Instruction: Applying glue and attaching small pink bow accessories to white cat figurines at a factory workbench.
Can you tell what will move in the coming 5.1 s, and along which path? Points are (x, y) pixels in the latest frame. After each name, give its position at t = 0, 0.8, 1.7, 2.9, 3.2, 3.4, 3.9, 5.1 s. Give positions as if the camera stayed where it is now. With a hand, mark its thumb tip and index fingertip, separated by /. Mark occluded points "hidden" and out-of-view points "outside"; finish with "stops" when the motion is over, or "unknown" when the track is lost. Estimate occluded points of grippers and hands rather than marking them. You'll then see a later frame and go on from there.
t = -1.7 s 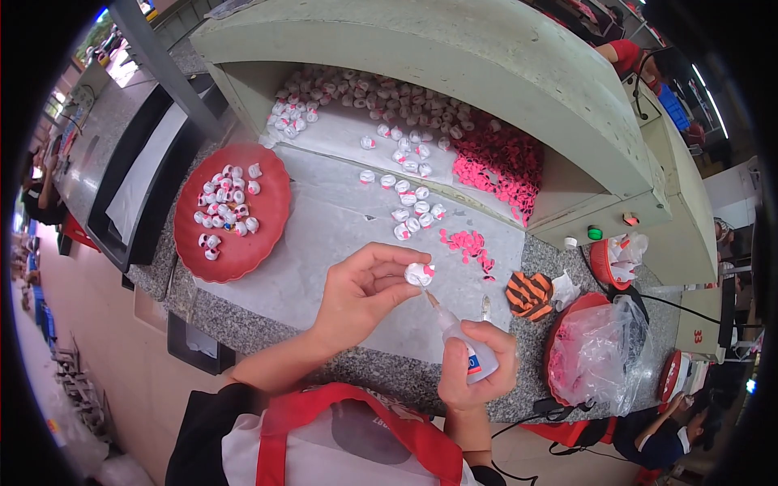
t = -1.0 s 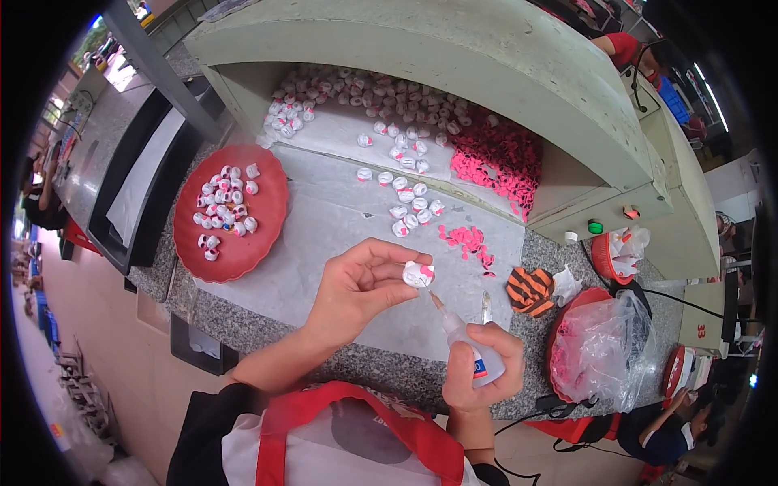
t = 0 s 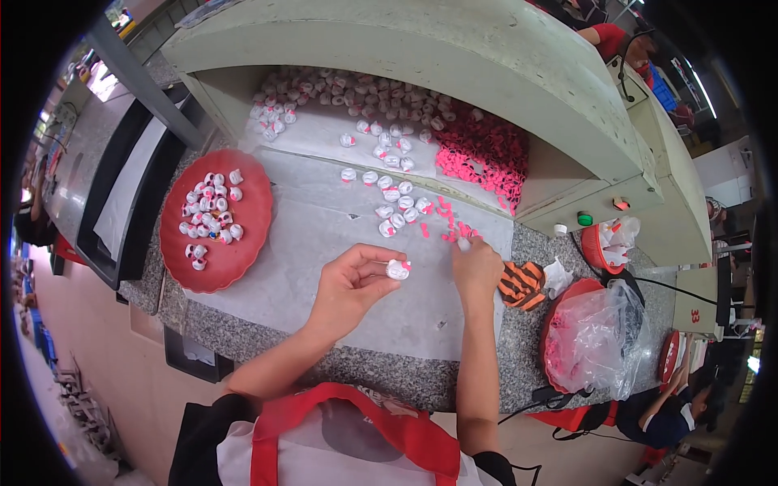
clear glue bottle: (464, 245) (485, 273) (468, 273) (456, 315) (452, 313) (454, 309) (447, 312) (451, 321)
white cat figurine: (397, 270) (398, 271) (399, 272) (407, 288) (407, 289) (408, 290) (402, 282) (406, 297)
small pink bow: hidden hidden (438, 279) (405, 295) (413, 292) (415, 293) (405, 286) (413, 299)
left hand: (396, 283)/(397, 257) (396, 285)/(395, 260) (397, 286)/(396, 259) (396, 306)/(407, 276) (397, 302)/(409, 280) (397, 301)/(409, 278) (392, 288)/(397, 264) (393, 307)/(407, 279)
right hand: (457, 245)/(471, 243) (463, 272)/(463, 269) (447, 266)/(452, 261) (417, 298)/(427, 292) (411, 304)/(422, 292) (413, 304)/(422, 290) (410, 300)/(420, 282) (411, 308)/(419, 289)

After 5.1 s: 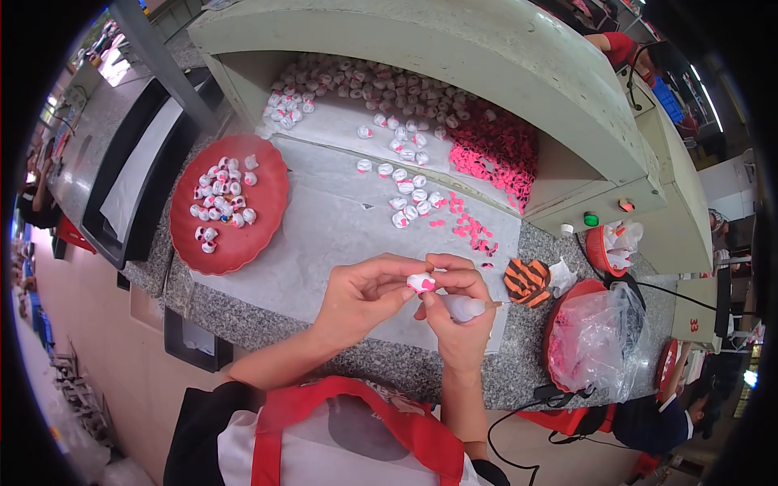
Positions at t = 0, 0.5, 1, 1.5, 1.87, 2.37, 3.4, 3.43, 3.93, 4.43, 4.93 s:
clear glue bottle: (463, 309) (465, 311) (444, 297) (440, 283) (475, 289) (473, 341) (470, 342) (468, 342) (476, 346) (465, 332) (497, 266)
white cat figurine: (421, 283) (424, 296) (403, 283) hidden hidden hidden hidden hidden hidden hidden hidden
white cat figurine: (400, 220) (400, 220) (400, 220) (400, 220) (411, 246) (425, 266) (424, 267) (424, 267) (426, 268) (423, 264) (434, 279)
left hand: (407, 293)/(422, 266) (408, 307)/(417, 279) (392, 297)/(398, 272) (346, 213)/(345, 197) (419, 254)/(424, 228) (423, 281)/(429, 245) (417, 282)/(425, 250) (417, 283)/(424, 250) (417, 287)/(424, 250) (416, 282)/(422, 248) (424, 293)/(431, 265)
right hand: (424, 295)/(434, 275) (422, 307)/(436, 283) (401, 292)/(413, 273) (419, 278)/(433, 267) (457, 298)/(486, 281) (455, 334)/(479, 318) (453, 335)/(469, 317) (452, 335)/(469, 317) (458, 337)/(479, 322) (459, 327)/(469, 312) (484, 266)/(501, 271)

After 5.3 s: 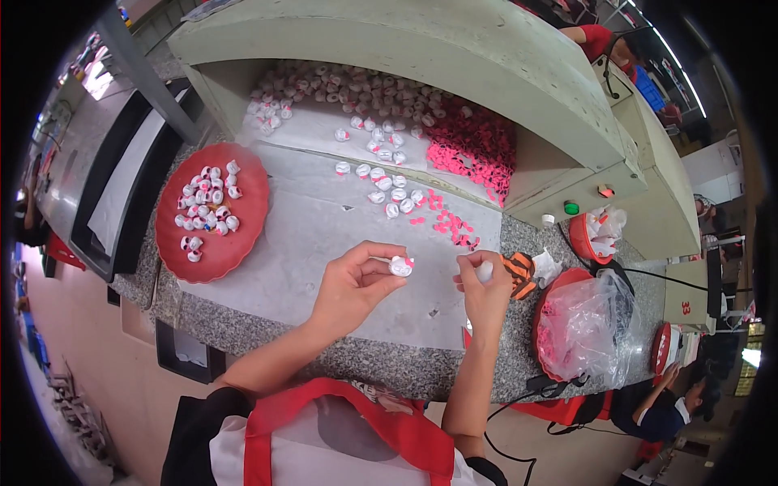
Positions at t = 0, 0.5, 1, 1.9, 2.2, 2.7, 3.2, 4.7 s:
clear glue bottle: (484, 272) (457, 301) (458, 306) (443, 310) (400, 279) (425, 282) (464, 331) (440, 337)
white cat figurine: (401, 266) (406, 274) (414, 278) (394, 299) (356, 275) (236, 184) stops
white cat figurine: (377, 197) (377, 197) (377, 197) (377, 197) (377, 197) (372, 194) (392, 268) (380, 256)
left hand: (399, 281)/(400, 253) (398, 285)/(408, 259) (403, 289)/(414, 263) (383, 312)/(391, 285) (348, 289)/(350, 268) (366, 205)/(368, 189) (386, 277)/(395, 242) (377, 276)/(377, 242)
right hand: (465, 261)/(470, 263) (418, 291)/(426, 283) (419, 293)/(427, 275) (399, 305)/(415, 286) (357, 279)/(366, 269) (399, 278)/(417, 258) (450, 327)/(470, 299) (420, 332)/(439, 313)

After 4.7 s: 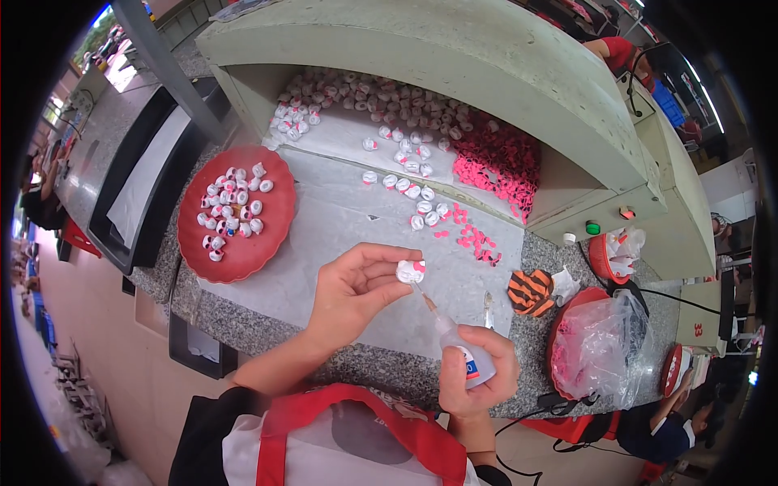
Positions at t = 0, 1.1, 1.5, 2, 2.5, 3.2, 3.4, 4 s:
clear glue bottle: (463, 352) (481, 290) (486, 263) (464, 305) (466, 308) (457, 318) (456, 322) (424, 285)
white cat figurine: (411, 271) (407, 266) (407, 266) (417, 275) (423, 278) (402, 299) (398, 310) hidden
left hand: (404, 289)/(407, 255) (401, 284)/(403, 254) (401, 284)/(402, 256) (407, 295)/(413, 262) (413, 289)/(427, 265) (393, 299)/(398, 275) (396, 320)/(399, 289) (342, 191)/(339, 175)
right hand: (444, 346)/(465, 329) (471, 290)/(479, 271) (462, 258)/(472, 252) (424, 288)/(436, 281) (429, 294)/(437, 279) (411, 304)/(423, 291) (414, 312)/(424, 302) (391, 281)/(400, 269)

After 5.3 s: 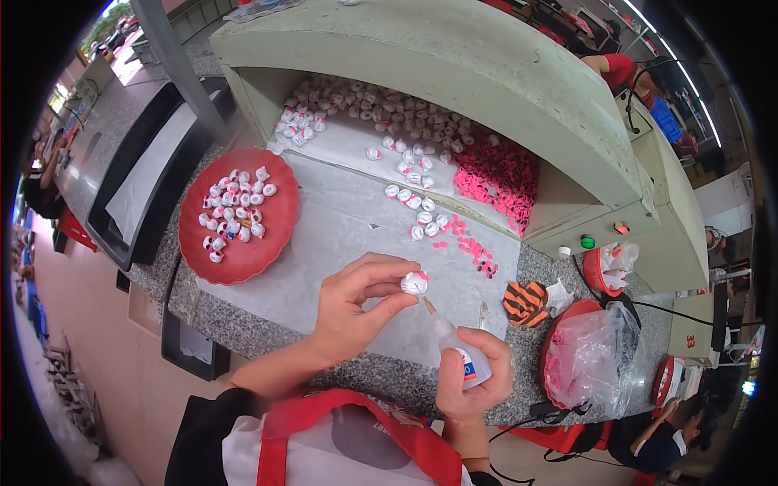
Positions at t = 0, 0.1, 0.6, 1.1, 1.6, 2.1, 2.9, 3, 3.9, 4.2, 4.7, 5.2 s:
clear glue bottle: (462, 354) (457, 354) (462, 352) (464, 345) (466, 339) (455, 253) (467, 313) (463, 313) (455, 309) (458, 334) (440, 313) (399, 289)
white cat figurine: (415, 283) (414, 282) (415, 279) (413, 275) (412, 272) (399, 272) (414, 284) (416, 284) (415, 285) (419, 306) (393, 303) (307, 238)

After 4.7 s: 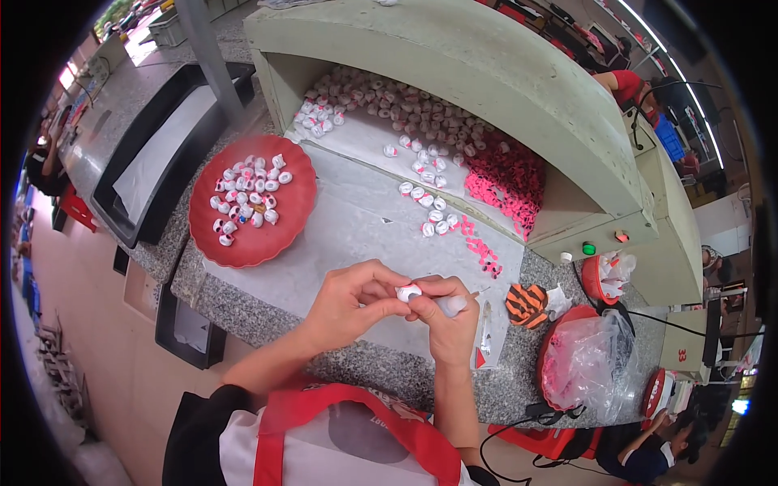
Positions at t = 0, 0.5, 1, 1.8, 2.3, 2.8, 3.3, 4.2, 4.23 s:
clear glue bottle: (451, 305) (410, 281) (463, 305) (478, 344) (477, 346) (479, 349) (483, 344) (493, 272) (495, 280)
white cat figurine: (408, 292) (324, 227) (289, 213) stops
white cat figurine: (405, 188) (405, 188) (398, 200) (434, 271) (431, 272) (433, 269) (435, 269) (418, 263) (422, 264)
left hand: (401, 306)/(404, 278) (323, 238)/(320, 222) (394, 197)/(399, 182) (430, 289)/(439, 250) (425, 287)/(438, 250) (423, 287)/(434, 246) (425, 286)/(433, 247) (414, 277)/(419, 247) (416, 279)/(422, 249)
right hand: (411, 299)/(421, 285) (384, 274)/(392, 268) (440, 301)/(463, 282) (461, 336)/(485, 321) (460, 338)/(482, 323) (460, 338)/(482, 323) (467, 334)/(491, 320) (472, 263)/(474, 259) (470, 268)/(473, 264)

